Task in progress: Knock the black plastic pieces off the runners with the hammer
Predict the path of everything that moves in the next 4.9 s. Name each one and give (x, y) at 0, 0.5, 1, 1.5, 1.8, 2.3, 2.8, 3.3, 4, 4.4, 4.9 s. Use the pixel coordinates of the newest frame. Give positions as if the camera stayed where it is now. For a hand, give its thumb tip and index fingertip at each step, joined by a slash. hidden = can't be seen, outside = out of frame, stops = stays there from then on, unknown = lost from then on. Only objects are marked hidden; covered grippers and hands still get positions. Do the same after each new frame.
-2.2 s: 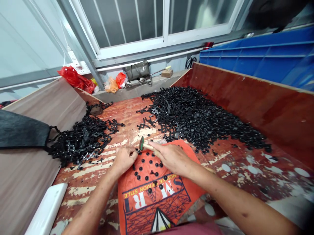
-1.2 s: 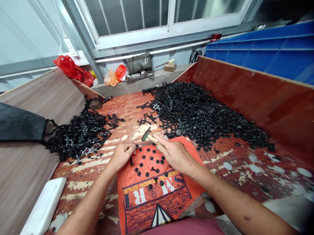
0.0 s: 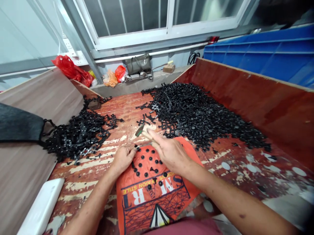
green-headed hammer with wooden handle: (148, 135) (149, 139) (164, 150) (162, 154) (154, 150) (151, 152) (150, 156) (147, 151) (139, 156) (158, 162) (156, 166)
black plastic runner with round pieces: (134, 151) (133, 149) (132, 149) (134, 151) (133, 151) (134, 152) (134, 152) (132, 156) (130, 171) (129, 174) (131, 174)
left hand: (136, 149)/(132, 158) (135, 145)/(134, 154) (141, 153)/(135, 153) (140, 157)/(138, 156) (141, 157)/(137, 156) (140, 157)/(138, 156) (140, 157)/(140, 155) (135, 140)/(132, 145) (137, 172)/(139, 162) (130, 170)/(127, 179) (131, 170)/(128, 179)
right hand: (154, 146)/(147, 134) (155, 145)/(149, 132) (170, 155)/(160, 144) (168, 160)/(159, 150) (162, 157)/(152, 144) (158, 160)/(149, 147) (159, 161)/(150, 148) (142, 164)/(144, 160) (141, 167)/(137, 168) (164, 166)/(154, 158) (162, 170)/(151, 162)

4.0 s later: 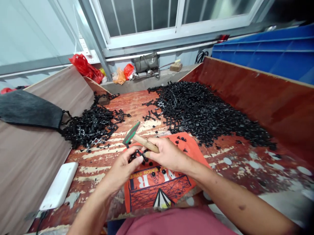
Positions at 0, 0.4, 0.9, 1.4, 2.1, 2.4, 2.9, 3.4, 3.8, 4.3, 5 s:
green-headed hammer with wooden handle: (146, 144) (163, 150) (161, 154) (158, 157) (156, 155) (152, 151) (150, 152) (163, 155) (158, 157) (152, 159) (187, 154)
black plastic runner with round pieces: (138, 155) (136, 160) (137, 161) (137, 161) (137, 161) (138, 160) (137, 159) (135, 161) (136, 160) (134, 162) (149, 129)
left hand: (144, 156)/(145, 149) (136, 157)/(134, 165) (138, 157)/(135, 165) (141, 157)/(133, 166) (139, 158)/(132, 167) (139, 157)/(135, 165) (138, 155)/(134, 163) (142, 159)/(138, 166) (142, 160)/(138, 166) (141, 160)/(138, 166) (84, 108)/(74, 105)
right hand: (147, 153)/(144, 153) (169, 154)/(159, 147) (167, 158)/(156, 151) (165, 161)/(153, 154) (164, 160)/(153, 150) (159, 159)/(149, 147) (159, 156)/(149, 145) (170, 160)/(159, 150) (167, 163)/(156, 151) (161, 166)/(151, 154) (191, 160)/(182, 148)

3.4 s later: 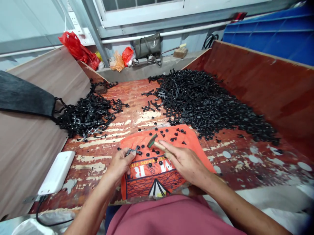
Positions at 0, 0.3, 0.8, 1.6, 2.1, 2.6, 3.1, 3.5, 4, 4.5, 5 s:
green-headed hammer with wooden handle: (161, 147) (155, 148) (149, 150) (186, 147) (184, 148) (183, 148) (183, 150) (182, 150) (163, 146) (152, 145) (152, 143)
black plastic runner with round pieces: (132, 151) (132, 151) (131, 152) (147, 120) (155, 105) (126, 135) (132, 141) stops
left hand: (139, 150)/(135, 157) (139, 151)/(135, 157) (138, 151)/(135, 157) (76, 95)/(66, 91) (148, 110)/(152, 107) (132, 132)/(130, 128) (141, 142)/(134, 144) (143, 142)/(136, 145) stops
right hand: (167, 152)/(156, 141) (164, 155)/(153, 142) (158, 158)/(148, 145) (189, 153)/(181, 140) (187, 154)/(180, 141) (186, 153)/(178, 143) (186, 155)/(177, 144) (185, 155)/(177, 144) (169, 150)/(159, 138) (160, 150)/(150, 138) (160, 147)/(150, 133)

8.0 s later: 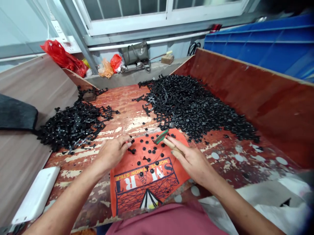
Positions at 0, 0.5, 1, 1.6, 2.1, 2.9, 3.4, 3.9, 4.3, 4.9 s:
green-headed hammer with wooden handle: (169, 144) (171, 148) (159, 140) (159, 135) (166, 131) (174, 145) (151, 135) (164, 140) (167, 134) (166, 141)
black plastic runner with round pieces: (131, 146) (140, 153) (138, 154) (138, 154) (146, 141) (132, 147) (144, 149) (147, 142) (132, 140) (138, 141)
left hand: (132, 143)/(130, 148) (139, 148)/(138, 156) (140, 148)/(136, 157) (141, 147)/(137, 156) (134, 137)/(128, 133) (132, 145)/(137, 137) (145, 150)/(149, 149) (142, 145)/(141, 134) (137, 137)/(131, 142) (143, 137)/(134, 142)
right hand: (174, 149)/(166, 138) (176, 153)/(167, 142) (164, 149)/(156, 134) (163, 142)/(155, 130) (160, 139)/(158, 138) (171, 152)/(166, 146) (150, 142)/(150, 144) (154, 141)/(155, 142) (165, 141)/(163, 142) (171, 145)/(162, 136)

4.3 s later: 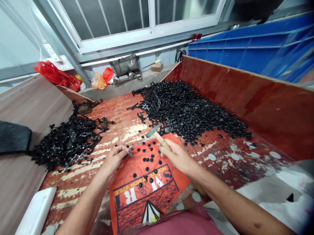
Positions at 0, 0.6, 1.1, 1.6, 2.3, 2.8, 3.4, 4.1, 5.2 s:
green-headed hammer with wooden handle: (162, 141) (162, 148) (145, 147) (158, 134) (167, 144) (150, 138) (159, 137) (150, 136) (135, 161)
black plastic runner with round pieces: (128, 151) (134, 151) (131, 152) (132, 143) (137, 141) (135, 142) (136, 141) (135, 141) (94, 169)
left hand: (132, 148)/(127, 153) (139, 147)/(130, 152) (137, 147)/(131, 152) (136, 144)/(131, 146) (142, 141)/(137, 142) (141, 142)/(135, 143) (142, 141)/(136, 142) (140, 142)/(136, 142) (101, 167)/(98, 167)
right hand: (160, 149)/(159, 150) (166, 152)/(157, 143) (152, 152)/(142, 142) (162, 141)/(154, 129) (172, 149)/(164, 138) (156, 143)/(149, 132) (163, 141)/(156, 131) (156, 142)/(149, 132) (136, 158)/(137, 160)

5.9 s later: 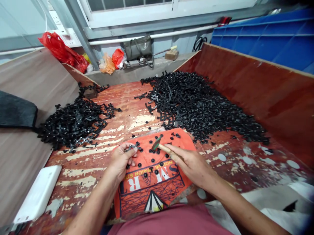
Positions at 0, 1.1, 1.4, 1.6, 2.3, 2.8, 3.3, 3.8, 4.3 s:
green-headed hammer with wooden handle: (165, 149) (150, 145) (158, 138) (159, 141) (156, 146) (156, 145) (150, 150) (159, 144) (162, 147)
left hand: (140, 148)/(134, 148) (139, 148)/(137, 143) (138, 146)/(135, 140) (140, 148)/(138, 143) (140, 148)/(137, 143) (139, 148)/(137, 142) (139, 147)/(136, 140) (139, 145)/(132, 149) (143, 146)/(136, 149)
right hand: (172, 154)/(161, 144) (159, 151)/(150, 139) (165, 145)/(156, 133) (165, 147)/(157, 135) (162, 152)/(154, 140) (162, 150)/(153, 139) (156, 154)/(149, 144) (166, 151)/(157, 139) (169, 152)/(161, 141)

